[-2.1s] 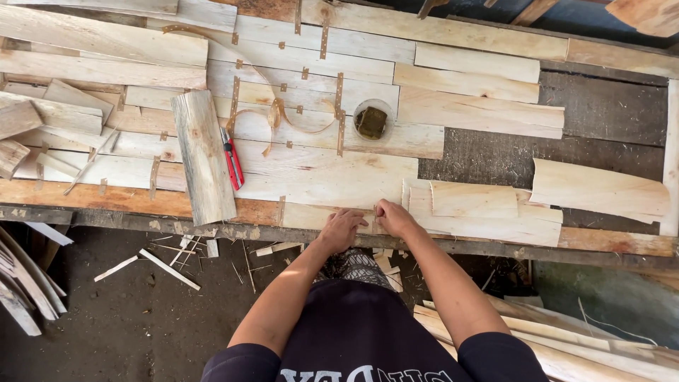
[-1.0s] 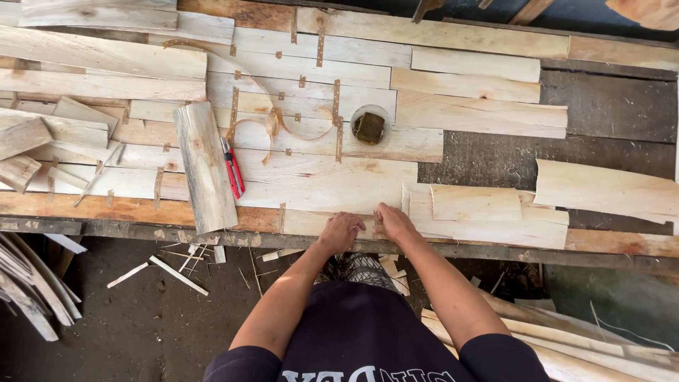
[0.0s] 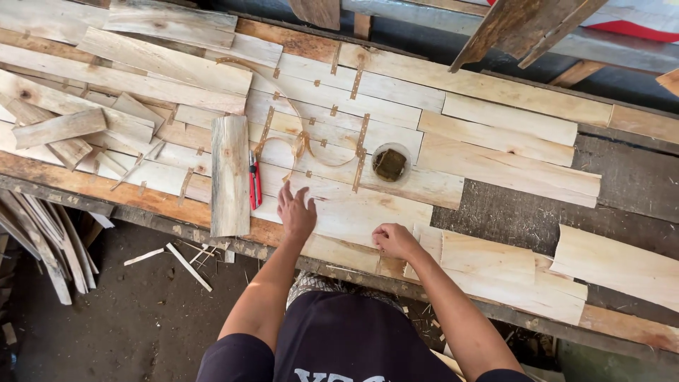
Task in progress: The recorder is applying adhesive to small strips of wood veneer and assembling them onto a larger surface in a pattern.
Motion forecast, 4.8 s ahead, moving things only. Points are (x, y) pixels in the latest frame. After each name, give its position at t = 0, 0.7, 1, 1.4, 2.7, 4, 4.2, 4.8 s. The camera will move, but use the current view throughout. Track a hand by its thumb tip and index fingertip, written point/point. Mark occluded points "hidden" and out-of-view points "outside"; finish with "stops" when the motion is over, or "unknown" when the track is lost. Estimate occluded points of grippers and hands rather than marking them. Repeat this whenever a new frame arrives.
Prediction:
short strip of brown perforated tape: (286, 144) (324, 178) (319, 176) (364, 185) (376, 175) (325, 264) (325, 269) (330, 279)
left hand: (311, 201)/(305, 191) (335, 199)/(341, 194) (345, 199)/(349, 195) (361, 190)/(357, 190) (376, 177)/(365, 187) (335, 252)/(332, 258) (333, 258)/(329, 266) (335, 264)/(332, 272)
right hand: (375, 237)/(374, 240) (335, 210)/(344, 194) (353, 199)/(354, 195) (378, 186)/(379, 182) (391, 159)/(409, 159) (348, 235)/(352, 233) (342, 241)/(346, 239) (340, 241)/(343, 241)

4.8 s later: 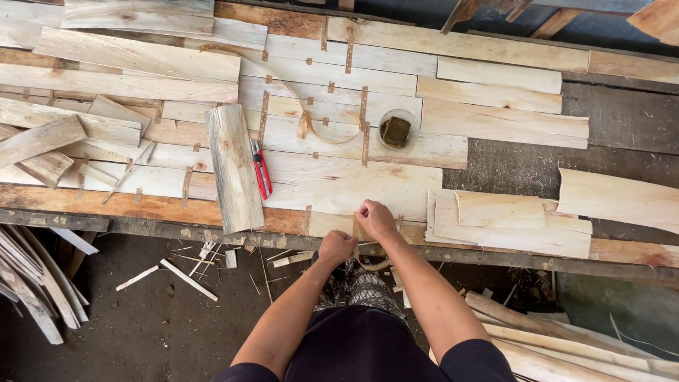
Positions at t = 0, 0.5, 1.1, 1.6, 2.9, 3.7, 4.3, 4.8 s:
short strip of brown perforated tape: (356, 253) (359, 249) (362, 244) (364, 233) (364, 243) (362, 243) (353, 264) (352, 249)
left hand: (357, 239)/(354, 247) (357, 238)/(355, 249) (361, 235)/(357, 249) (364, 236)/(360, 241) (338, 221)/(335, 222) (339, 221)/(335, 222) (339, 224)/(335, 224) (338, 226)/(334, 228)
right hand: (358, 215)/(360, 216) (356, 214)/(363, 212) (351, 219)/(365, 212) (353, 220)/(366, 211) (353, 215)/(369, 211) (371, 233)/(363, 235) (365, 268)/(364, 266) (369, 243)/(365, 236)

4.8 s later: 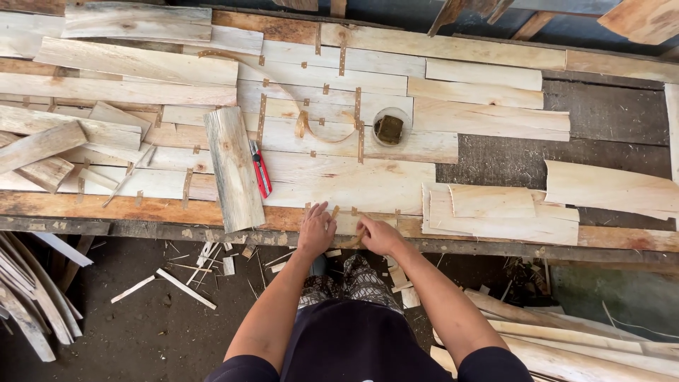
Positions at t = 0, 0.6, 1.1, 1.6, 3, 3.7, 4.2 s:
short strip of brown perforated tape: (348, 244) (353, 225) (367, 207) (373, 196) (384, 174) (481, 172) (496, 169)
clear plastic cup with dark sponge: (390, 127) (390, 127) (390, 127) (390, 127) (410, 142) (491, 165) (496, 161)
left hand: (334, 222)/(330, 224) (345, 209)/(340, 212) (364, 190)/(360, 195) (365, 180)/(365, 183) (376, 164)/(376, 167) (472, 163)/(467, 162) (492, 172)/(487, 175)
right hand: (364, 238)/(360, 232) (375, 205)/(373, 196) (377, 193)/(377, 188) (392, 159)/(394, 162) (425, 150)/(428, 151) (505, 168)/(514, 168) (499, 163)/(497, 168)

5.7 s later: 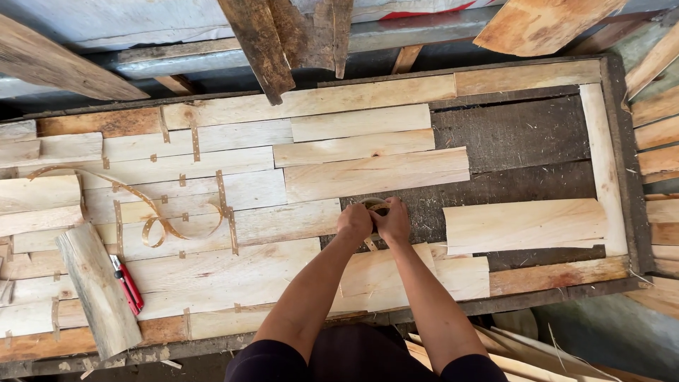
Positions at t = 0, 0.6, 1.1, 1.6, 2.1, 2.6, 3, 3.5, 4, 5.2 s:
short strip of brown perforated tape: (368, 236) (358, 230) (346, 235) (342, 240) (328, 235) (309, 201) (299, 171) (295, 162) stops
clear plastic cup with dark sponge: (373, 211) (373, 219) (356, 228) stops
left hand: (366, 220)/(362, 221) (352, 237)/(351, 248) (341, 246)/(342, 258) (337, 251)/(336, 263) (321, 249)/(322, 260) (306, 222)/(306, 222) (299, 189)/(300, 193) (298, 175)/(299, 182) stops
right hand: (367, 212)/(386, 205) (369, 209)/(384, 208) (381, 203)/(385, 199) (355, 216)/(359, 215) (338, 211)/(342, 209) (314, 176)/(320, 174) (296, 143)/(301, 139) (293, 136)/(297, 133) (294, 132)/(296, 129) (291, 131)/(293, 128)

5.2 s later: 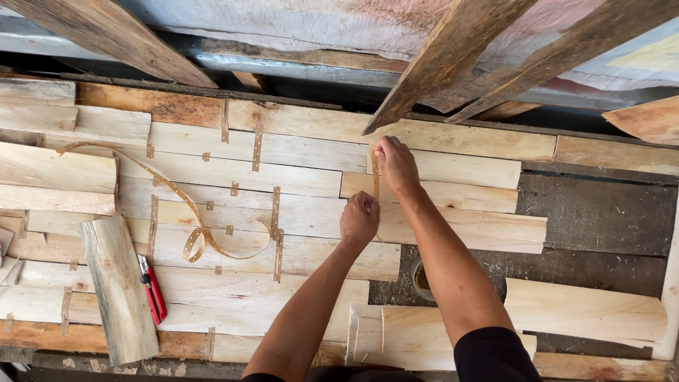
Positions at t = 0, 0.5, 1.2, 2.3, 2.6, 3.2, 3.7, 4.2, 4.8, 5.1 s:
left hand: (375, 202)/(371, 205) (375, 202)/(371, 206) (375, 201)/(371, 204) (365, 190)/(366, 197) (365, 190)/(367, 197) (365, 180)/(353, 188) (359, 165)/(361, 140) (355, 166)/(370, 135) (357, 161)/(366, 135) (358, 162)/(365, 137)
right hand: (376, 152)/(380, 149) (374, 157)/(379, 156) (374, 150)/(379, 150) (372, 139)/(376, 142) (373, 139)/(376, 139) (371, 141)/(380, 134) (373, 140)/(381, 132) (379, 137)/(383, 133) (376, 147)/(385, 141) (373, 144)/(385, 141)

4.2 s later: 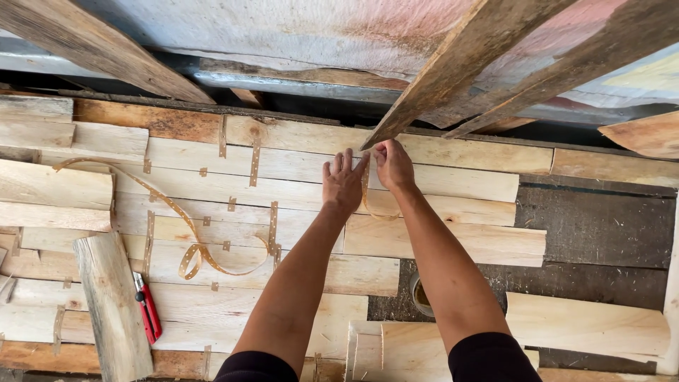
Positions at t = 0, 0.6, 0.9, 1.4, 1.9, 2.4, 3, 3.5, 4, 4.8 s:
right hand: (375, 152)/(379, 148) (372, 162)/(381, 155) (369, 159)/(381, 156) (365, 165)/(382, 156) (364, 174)/(380, 155) (364, 181)/(378, 158) (362, 181)/(376, 159) (360, 197)/(372, 161) (360, 195)/(374, 164) (361, 161)/(380, 160)

